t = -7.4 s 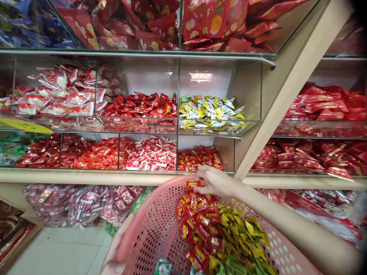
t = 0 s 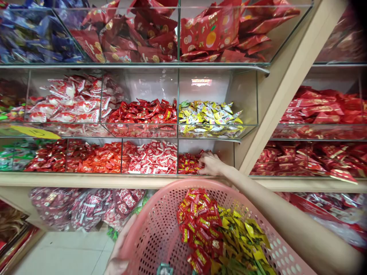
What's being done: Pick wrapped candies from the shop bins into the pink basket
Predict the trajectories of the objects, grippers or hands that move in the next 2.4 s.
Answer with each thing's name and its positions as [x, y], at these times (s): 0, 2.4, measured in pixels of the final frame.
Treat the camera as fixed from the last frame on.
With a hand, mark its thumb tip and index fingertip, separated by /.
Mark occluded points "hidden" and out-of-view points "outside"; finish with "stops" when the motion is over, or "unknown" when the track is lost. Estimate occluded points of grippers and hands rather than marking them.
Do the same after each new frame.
right hand: [199, 172]/[202, 169] [211, 161]/[212, 165]

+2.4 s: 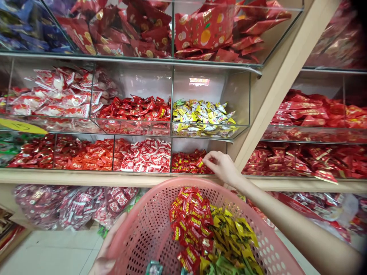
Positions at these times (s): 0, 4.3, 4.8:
right hand: [204, 160]/[204, 165] [207, 201]/[207, 206] [204, 165]/[205, 170]

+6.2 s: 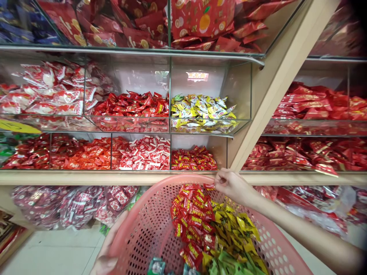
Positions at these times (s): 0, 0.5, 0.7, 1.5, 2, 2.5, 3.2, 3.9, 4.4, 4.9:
red and yellow wrapped candy: hidden hidden hidden hidden [204, 162] [206, 168] [205, 183] hidden hidden hidden
red and yellow wrapped candy: hidden hidden hidden hidden hidden hidden hidden hidden [194, 160] [196, 185]
right hand: [218, 183]/[219, 187] [214, 184]/[216, 187] [212, 184]/[213, 189] [201, 170]/[202, 169] [203, 164]/[204, 167] [206, 166]/[207, 170] [204, 184]/[206, 186] [188, 170]/[187, 167] [194, 164]/[195, 162] [202, 189]/[201, 185]

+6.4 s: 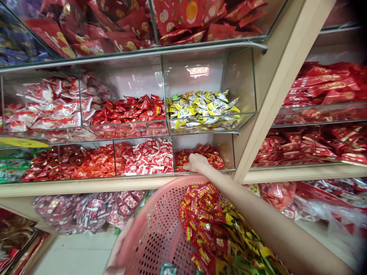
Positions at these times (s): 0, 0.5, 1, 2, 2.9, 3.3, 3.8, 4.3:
pink perforated plastic basket: [205, 241] [212, 248] [220, 262] hidden [216, 256] [211, 250] [214, 253] [214, 258]
red and yellow wrapped candy: hidden [187, 155] [220, 188] [217, 191] hidden hidden hidden hidden
red and yellow wrapped candy: hidden hidden hidden hidden hidden hidden [197, 158] [207, 202]
right hand: [184, 167]/[190, 163] [187, 155]/[191, 159] [219, 191]/[228, 194] [217, 194]/[225, 197] [208, 163]/[211, 165] [198, 166]/[200, 162] [196, 161]/[201, 160] [206, 207]/[213, 204]

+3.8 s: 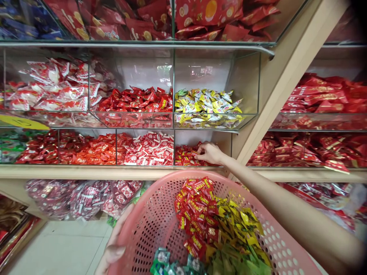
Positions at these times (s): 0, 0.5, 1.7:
red and yellow wrapped candy: [196, 154] [203, 194] hidden
left hand: [122, 225]/[131, 207] [121, 239]/[126, 205] [121, 238]/[128, 209]
right hand: [195, 156]/[199, 156] [202, 198]/[209, 196] [186, 209]/[190, 198]

